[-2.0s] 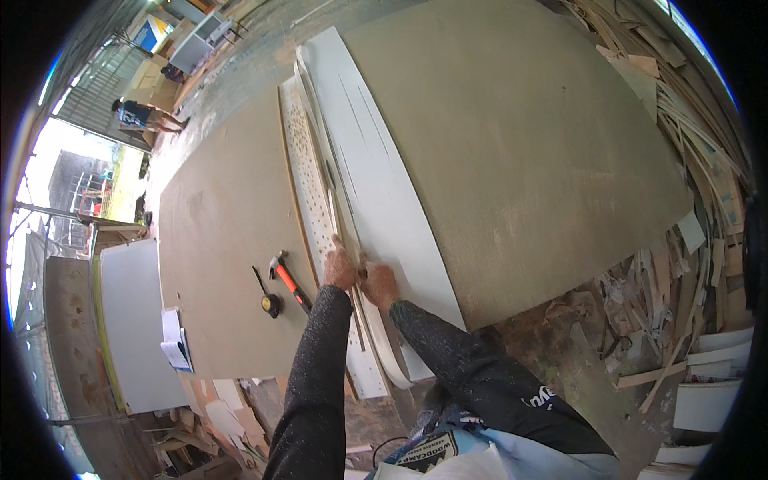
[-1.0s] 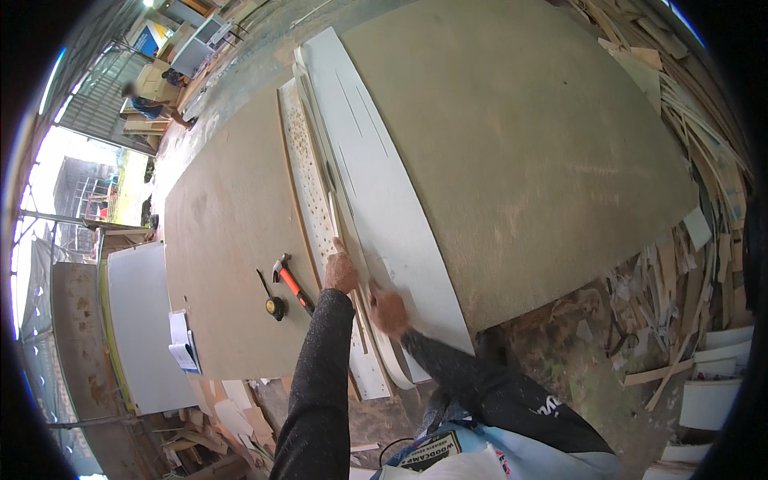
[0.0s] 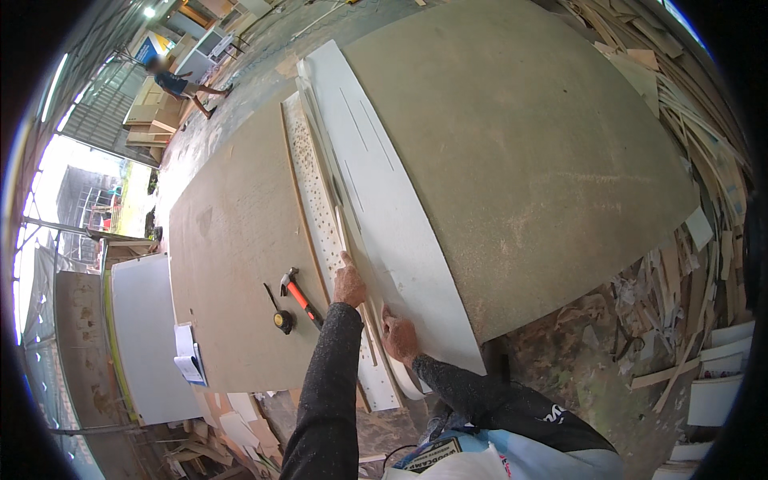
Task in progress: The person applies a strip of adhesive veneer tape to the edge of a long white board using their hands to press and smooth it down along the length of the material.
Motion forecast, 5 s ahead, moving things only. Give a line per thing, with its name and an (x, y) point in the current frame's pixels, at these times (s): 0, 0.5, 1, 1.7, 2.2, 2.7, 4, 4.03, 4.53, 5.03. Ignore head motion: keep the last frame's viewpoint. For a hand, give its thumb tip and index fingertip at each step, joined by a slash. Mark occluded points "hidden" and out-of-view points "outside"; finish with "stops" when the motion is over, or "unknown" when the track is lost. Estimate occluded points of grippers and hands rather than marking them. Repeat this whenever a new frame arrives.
left hand: (362, 279)/(339, 256) (360, 277)/(339, 254) (358, 281)/(338, 258) (352, 283)/(335, 256) (356, 274)/(339, 250) (358, 270)/(340, 245) (354, 258)/(342, 241) (358, 259)/(346, 241) (361, 267)/(345, 247) (364, 270)/(346, 244)
right hand: (385, 325)/(386, 304) (368, 285)/(372, 276) (380, 318)/(380, 297) (384, 331)/(384, 314) (384, 321)/(387, 301) (378, 294)/(379, 281) (394, 335)/(397, 333) (396, 334)/(398, 332) (388, 310)/(388, 306) (376, 283)/(379, 275)

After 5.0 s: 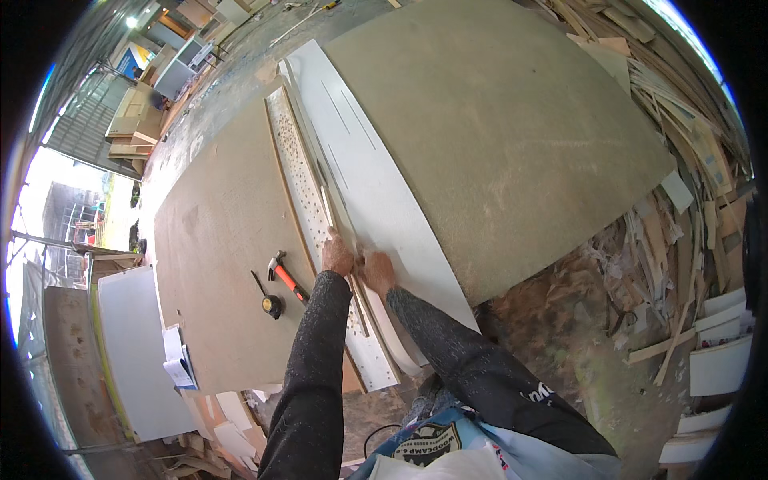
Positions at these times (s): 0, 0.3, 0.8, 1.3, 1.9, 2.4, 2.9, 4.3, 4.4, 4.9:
right hand: (358, 264)/(360, 257) (377, 307)/(377, 292) (354, 263)/(358, 261) (374, 303)/(373, 287) (370, 302)/(370, 286) (350, 259)/(355, 256) (371, 298)/(371, 282) (374, 307)/(374, 289) (370, 301)/(370, 287) (359, 290)/(361, 271)

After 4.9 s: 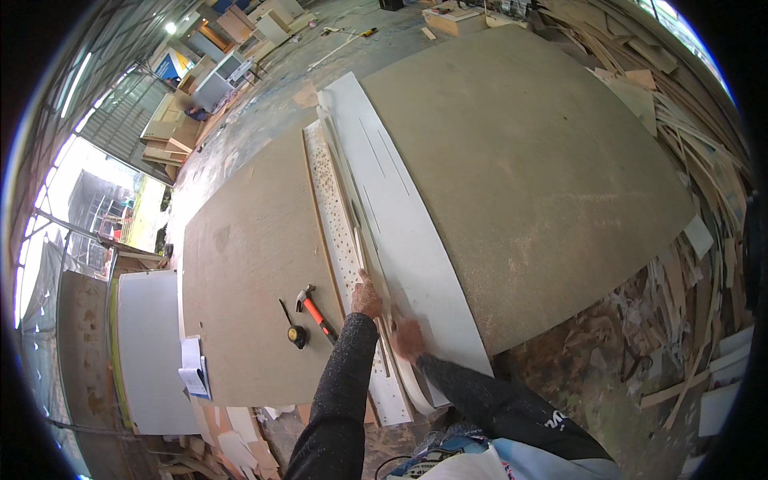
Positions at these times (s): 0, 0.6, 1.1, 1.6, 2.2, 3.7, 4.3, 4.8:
right hand: (392, 325)/(395, 307) (389, 294)/(392, 278) (392, 318)/(392, 304) (398, 332)/(398, 313) (392, 316)/(392, 302) (394, 327)/(396, 312) (390, 301)/(390, 292) (392, 310)/(392, 299)

